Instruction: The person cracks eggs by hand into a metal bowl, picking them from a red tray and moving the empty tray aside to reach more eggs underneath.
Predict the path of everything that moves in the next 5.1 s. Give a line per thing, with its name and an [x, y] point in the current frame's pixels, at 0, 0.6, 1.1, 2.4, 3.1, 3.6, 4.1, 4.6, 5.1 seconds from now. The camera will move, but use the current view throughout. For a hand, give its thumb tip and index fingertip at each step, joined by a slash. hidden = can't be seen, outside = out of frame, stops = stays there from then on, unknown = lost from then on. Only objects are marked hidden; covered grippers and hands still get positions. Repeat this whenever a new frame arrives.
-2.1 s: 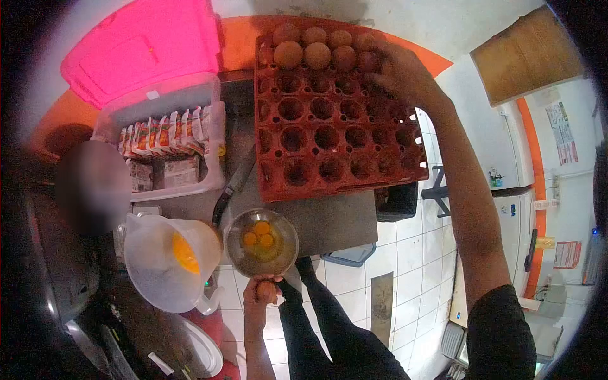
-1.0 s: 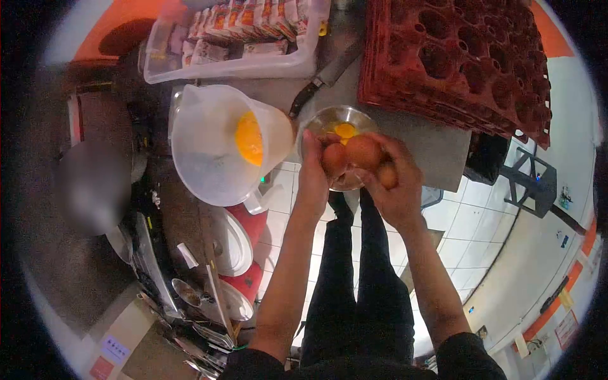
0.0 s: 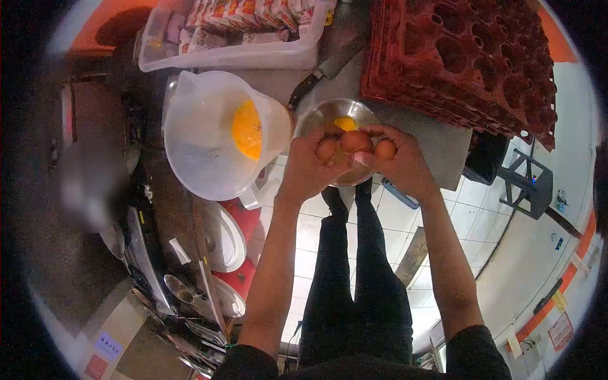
brown egg: [327, 149] [329, 157] [356, 162] [341, 153] [333, 154] [330, 152] [327, 144] [351, 183] [359, 191]
brown egg: [355, 142] [352, 143] [410, 155] hidden hidden hidden hidden hidden hidden
brown egg: [385, 149] [408, 159] [423, 166] [365, 147] [365, 149] [353, 145] [349, 135] [503, 162] hidden
left hand: [355, 154]/[342, 130] [343, 150]/[341, 128] [380, 162]/[377, 135] [309, 122]/[347, 130] [357, 155]/[351, 132] [353, 155]/[346, 133] [346, 142]/[341, 121] [367, 182]/[366, 167] [373, 182]/[366, 172]
right hand: [357, 155]/[364, 130] [359, 150]/[355, 129] [404, 171]/[410, 140] [358, 161]/[362, 133] [366, 151]/[366, 132] [356, 156]/[357, 132] [364, 148]/[355, 119] [498, 167]/[510, 149] outside

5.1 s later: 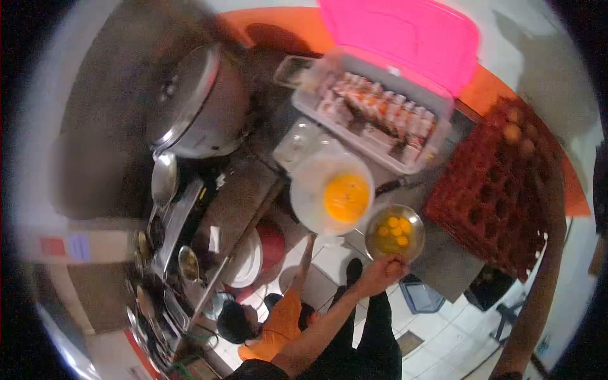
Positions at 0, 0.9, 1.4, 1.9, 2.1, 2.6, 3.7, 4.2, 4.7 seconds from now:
brown egg: [393, 269] [378, 275] [386, 251] [398, 237] [398, 237] [390, 237] [384, 234] [385, 254] [395, 249]
brown egg: hidden hidden [477, 274] [411, 240] [411, 237] [411, 238] [401, 241] [491, 277] hidden
left hand: [405, 268]/[403, 260] [388, 273]/[387, 267] [370, 229]/[395, 240] [388, 213]/[409, 226] [387, 212]/[408, 225] [403, 236]/[404, 219] [395, 239]/[399, 227] [389, 244]/[394, 247] [387, 235]/[399, 239]
right hand: [534, 162]/[535, 145] [522, 159]/[534, 136] [462, 281]/[478, 261] [406, 246]/[422, 234] [406, 242]/[422, 228] [419, 237]/[417, 232] [407, 247]/[411, 224] [495, 292]/[503, 289] [404, 258]/[414, 242]

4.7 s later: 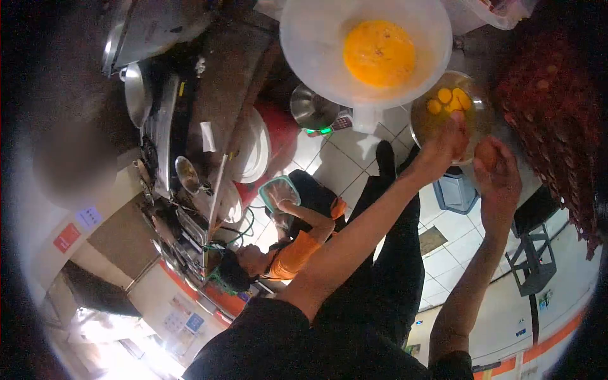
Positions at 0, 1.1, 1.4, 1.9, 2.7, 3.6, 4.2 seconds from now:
brown egg: [458, 141] [459, 105] [468, 112] [464, 117] [473, 116] hidden hidden
brown egg: [486, 152] [474, 154] [476, 149] [479, 140] [489, 141] hidden hidden
left hand: [451, 118]/[460, 125] [462, 101]/[469, 95] [470, 114]/[471, 91] [457, 122]/[458, 104] [470, 118]/[475, 95] unknown
right hand: [476, 160]/[489, 139] [479, 131]/[468, 124] [479, 122]/[476, 111] [462, 130]/[476, 112] [471, 136]/[488, 105] unknown

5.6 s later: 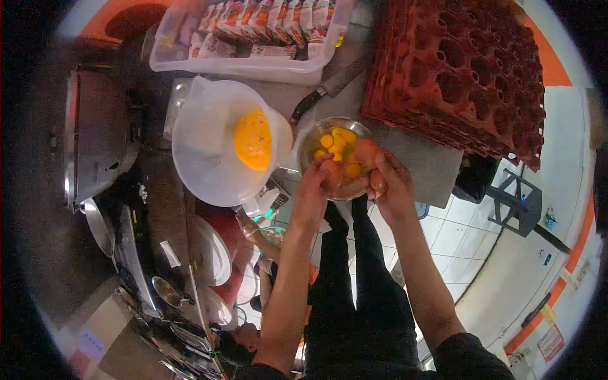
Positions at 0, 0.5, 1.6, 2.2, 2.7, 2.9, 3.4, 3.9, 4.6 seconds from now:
brown egg: [377, 180] hidden [370, 165] [452, 189] [437, 190] [391, 174] [359, 171] [363, 166] [364, 174]
brown egg: [330, 173] [334, 170] [328, 165] [344, 182] [343, 178] [346, 172] [337, 171] [338, 169] [345, 162]
brown egg: [366, 153] [360, 163] [349, 152] hidden hidden hidden hidden hidden hidden
left hand: [321, 162]/[331, 149] [353, 173]/[349, 149] [333, 161]/[338, 139] [348, 173]/[351, 168] [321, 158]/[340, 153] [319, 148]/[348, 149] [307, 147]/[345, 149] [335, 164]/[340, 153] [337, 172]/[338, 152]
right hand: [379, 157]/[375, 148] [364, 165]/[360, 161] [359, 169]/[355, 141] [451, 195]/[454, 177] [435, 188]/[436, 175] [385, 186]/[399, 156] [350, 186]/[359, 153] [353, 169]/[353, 164] [353, 178]/[353, 149]

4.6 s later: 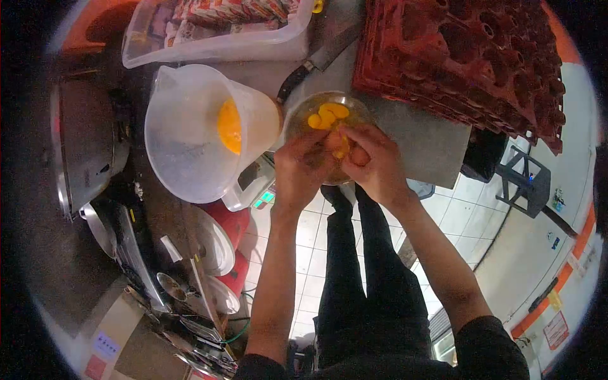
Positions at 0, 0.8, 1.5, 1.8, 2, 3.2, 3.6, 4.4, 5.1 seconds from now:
brown egg: [359, 154] [461, 175] hidden hidden hidden [365, 169] [398, 173] [371, 161] hidden
brown egg: hidden hidden hidden hidden [372, 197] [319, 157] [315, 150] [338, 151] [326, 140]
brown egg: hidden hidden hidden [541, 75] [496, 210] [339, 150] [386, 143] [372, 137] [358, 146]
left hand: [328, 153]/[326, 131] [370, 139]/[359, 121] unknown
right hand: [347, 159]/[344, 126] [466, 173]/[461, 154] unknown

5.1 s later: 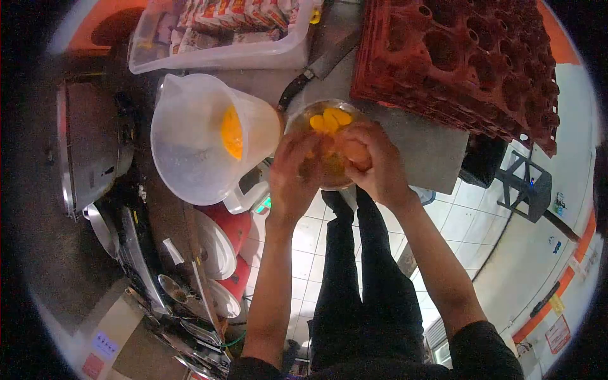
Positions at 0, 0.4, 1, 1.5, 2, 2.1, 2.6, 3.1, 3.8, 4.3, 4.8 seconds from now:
brown egg: hidden hidden [445, 208] [367, 163] [335, 157] [337, 159] [360, 160] [341, 159] [334, 160] [487, 162] hidden
brown egg: [325, 146] [422, 178] hidden hidden hidden hidden hidden hidden hidden hidden hidden
brown egg: [355, 152] [451, 182] [442, 182] [328, 162] [318, 159] [320, 160] [315, 167] [317, 162] [305, 166] [337, 182] [324, 205]
left hand: [320, 156]/[320, 135] [437, 181]/[426, 162] [447, 189]/[444, 168] [301, 145]/[333, 139] [291, 139]/[333, 129] [295, 139]/[337, 131] [336, 166]/[326, 140] [339, 169]/[328, 142] [330, 163]/[323, 143] [351, 175]/[349, 159] [334, 197]/[334, 180]
right hand: [345, 163]/[349, 131] [445, 181]/[455, 164] [430, 209]/[445, 164] [355, 181]/[367, 148] [334, 174]/[338, 142] [339, 171]/[346, 140] [375, 148]/[362, 140] [341, 175]/[344, 143] [349, 168]/[339, 136] [503, 172]/[513, 161] unknown

